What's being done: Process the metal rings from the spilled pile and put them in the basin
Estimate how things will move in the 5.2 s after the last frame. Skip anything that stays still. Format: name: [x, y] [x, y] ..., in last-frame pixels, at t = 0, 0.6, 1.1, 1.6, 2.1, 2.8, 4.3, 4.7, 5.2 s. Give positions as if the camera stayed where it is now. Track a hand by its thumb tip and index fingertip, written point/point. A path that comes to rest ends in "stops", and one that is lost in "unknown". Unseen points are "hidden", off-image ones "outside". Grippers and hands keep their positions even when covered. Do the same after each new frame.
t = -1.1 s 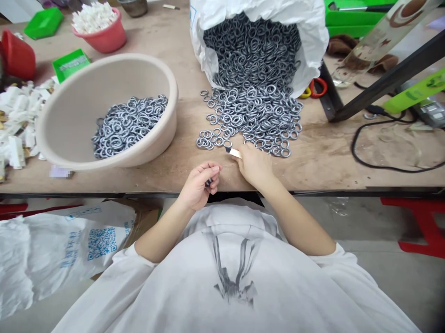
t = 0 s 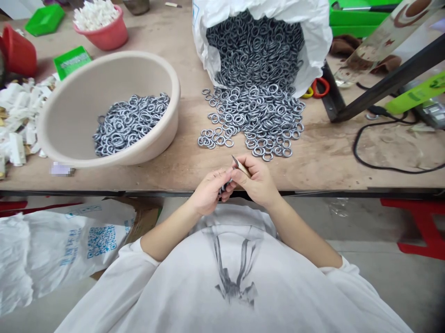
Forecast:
small knife with cream handle: [241, 166] [236, 176] [231, 178] [237, 155] [228, 158] [244, 155] [244, 172] [237, 181] [235, 173]
handful of metal rings: [222, 190] [220, 183] [221, 180] [215, 178] [212, 178] [224, 180] [222, 183] [223, 185] [220, 190]
silver metal ring: [229, 142] [229, 142] [229, 142] [229, 142] [229, 142] [229, 162] [229, 173] [228, 172] [224, 172]
left hand: [237, 169]/[230, 186] [230, 162]/[222, 180] [231, 162]/[221, 178] [224, 161]/[216, 178] [223, 164]/[215, 180] [228, 160]/[230, 169] [232, 168]/[226, 181] [233, 170]/[225, 183] [228, 172]/[224, 184]
right hand: [230, 172]/[231, 170] [228, 180]/[236, 182] [223, 182]/[236, 188] [234, 157]/[243, 172] [216, 156]/[222, 164] [234, 160]/[236, 166] [236, 175]/[243, 184] [228, 180]/[242, 189] [220, 181]/[223, 175]

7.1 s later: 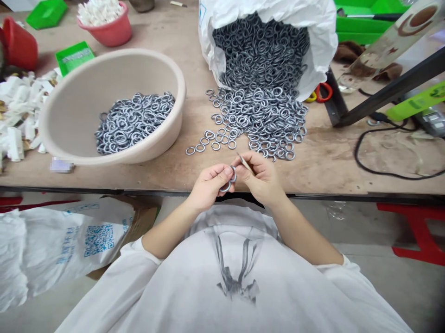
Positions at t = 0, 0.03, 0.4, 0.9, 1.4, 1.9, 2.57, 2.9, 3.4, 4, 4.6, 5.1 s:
small knife with cream handle: [245, 163] [246, 162] [246, 167] [239, 175] [249, 153] [190, 154] [249, 153] [247, 152] [256, 163] [253, 167] [252, 166] [259, 150]
handful of metal rings: [226, 185] [226, 185] [223, 185] [222, 184] [226, 189] [196, 185] [214, 170] [222, 172] [233, 176] [233, 176] [230, 177] [231, 180]
silver metal ring: [191, 151] [191, 151] [191, 151] [191, 151] [191, 151] [209, 152] [237, 155] [235, 157] [249, 159] [246, 166] [242, 165] [242, 171]
left hand: [235, 167]/[231, 181] [235, 168]/[231, 183] [233, 165]/[229, 181] [234, 165]/[227, 179] [235, 172]/[230, 188] [202, 173]/[206, 178] [221, 159]/[219, 160] [230, 151]/[226, 163] [245, 154]/[239, 166] [249, 154]/[237, 168] [244, 156]/[234, 170] [245, 164]/[235, 179]
right hand: [234, 168]/[234, 168] [235, 168]/[236, 169] [233, 173]/[238, 172] [230, 180]/[237, 182] [242, 156]/[249, 170] [191, 154]/[190, 152] [237, 152]/[238, 163] [238, 152]/[237, 163] [246, 159]/[240, 156] [252, 168]/[244, 173] [247, 169]/[245, 177] [253, 156]/[249, 161]

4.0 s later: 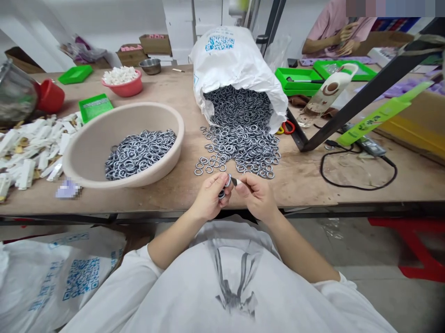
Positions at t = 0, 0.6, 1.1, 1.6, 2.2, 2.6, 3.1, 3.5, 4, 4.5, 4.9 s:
small knife with cream handle: [237, 183] [237, 183] [242, 171] [226, 168] [229, 174] [230, 179] [227, 182] [218, 191] [236, 176] [232, 182] [226, 193]
handful of metal rings: [222, 191] [220, 193] [221, 195] [209, 194] [210, 194] [217, 199] [215, 199] [184, 185] [210, 190] [216, 190] [212, 189]
silver metal ring: hidden hidden hidden hidden hidden [223, 189] [221, 186] [214, 188] [223, 179] [225, 186] [222, 188]
left hand: [232, 174]/[226, 185] [229, 175]/[224, 188] [230, 181]/[225, 195] [216, 182]/[212, 193] [216, 177]/[214, 188] [224, 182]/[220, 193] [222, 180]/[219, 190] [187, 169]/[184, 182] [217, 177]/[215, 179] [229, 187]/[229, 187] [222, 188]/[222, 192]
right hand: [235, 183]/[232, 189] [232, 185]/[233, 193] [237, 175]/[236, 180] [221, 171]/[222, 174] [226, 177]/[226, 179] [220, 183]/[223, 185] [217, 190]/[221, 185] [216, 193]/[216, 193] [226, 177]/[227, 181] [225, 185]/[224, 183] [223, 194]/[229, 200]

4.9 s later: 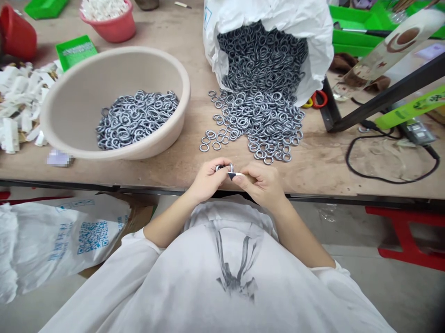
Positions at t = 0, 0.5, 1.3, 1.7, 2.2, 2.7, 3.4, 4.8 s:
small knife with cream handle: [236, 175] [247, 159] [258, 159] [255, 159] [255, 159] [252, 162] [261, 165] [248, 172]
handful of metal rings: [220, 168] [228, 180] [139, 95] hidden hidden hidden hidden hidden
handful of metal rings: hidden hidden hidden hidden [217, 135] [239, 160] [234, 162] [234, 172]
silver metal ring: [232, 168] [236, 182] hidden hidden hidden hidden hidden hidden
left hand: [232, 169]/[231, 173] [234, 179]/[233, 184] [155, 110]/[141, 92] [209, 132]/[215, 123] [219, 136]/[222, 135] [246, 159]/[240, 157] [241, 160]/[240, 163] [240, 174]/[240, 179]
right hand: [234, 176]/[239, 183] [242, 162]/[244, 171] [246, 158]/[250, 165] [244, 159]/[248, 166] [244, 159]/[247, 165] [240, 164]/[242, 160] [242, 167]/[246, 161] [233, 179]/[236, 169]

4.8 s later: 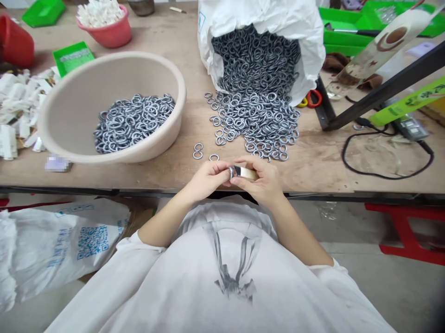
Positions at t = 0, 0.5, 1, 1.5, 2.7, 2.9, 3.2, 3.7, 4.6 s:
small knife with cream handle: [244, 172] [244, 166] [244, 167] [241, 177] [235, 165] [237, 162] [248, 163] [249, 166] [242, 154]
handful of metal rings: [231, 172] [225, 165] [233, 170] [232, 174] [198, 146] [198, 146] [229, 168] [234, 174] [214, 174]
silver metal ring: [198, 147] [198, 147] [198, 147] [198, 147] hidden hidden [235, 162] [239, 165] [218, 166]
left hand: [237, 174]/[237, 179] [231, 155]/[232, 160] [243, 171]/[240, 175] [241, 172]/[233, 179] [200, 147]/[196, 147] [202, 146]/[200, 149] [234, 155]/[228, 165] [240, 160]/[233, 174] [220, 163]/[216, 173]
right hand: [229, 179]/[232, 169] [229, 173]/[234, 157] [231, 176]/[233, 167] [236, 179]/[247, 185] [230, 165]/[233, 172] [232, 163]/[234, 167] [232, 164]/[234, 160] [237, 165]/[234, 160] [236, 154]/[238, 158]

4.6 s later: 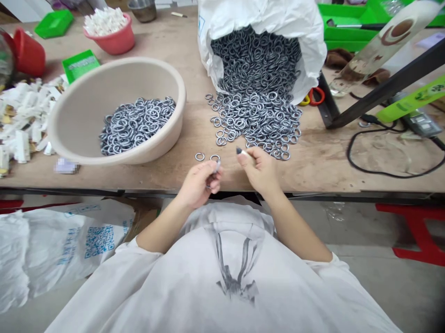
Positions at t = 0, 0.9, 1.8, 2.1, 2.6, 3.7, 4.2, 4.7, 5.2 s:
small knife with cream handle: [243, 154] [241, 154] [231, 175] [226, 169] [198, 157] [244, 159] [246, 157] [231, 173] [218, 142]
handful of metal rings: [213, 174] hidden [222, 176] [216, 174] [190, 177] [225, 178] [225, 180] [218, 180] [201, 177]
silver metal ring: [200, 156] [200, 156] [200, 156] [200, 156] hidden [231, 168] [230, 170] [224, 167] hidden
silver metal ring: [215, 158] [229, 161] [226, 169] [219, 170] hidden hidden hidden hidden hidden
left hand: [219, 163]/[216, 173] [226, 157]/[225, 168] [227, 159]/[223, 174] [223, 166]/[219, 181] [192, 164]/[193, 171] [233, 163]/[230, 171] [232, 165]/[228, 178] [226, 165]/[223, 177] [207, 167]/[207, 172]
right hand: [237, 154]/[239, 158] [227, 158]/[234, 160] [227, 177]/[235, 186] [227, 165]/[231, 176] [198, 159]/[201, 155] [234, 158]/[230, 161] [236, 162]/[232, 165] [225, 176]/[237, 183] [217, 147]/[218, 140]

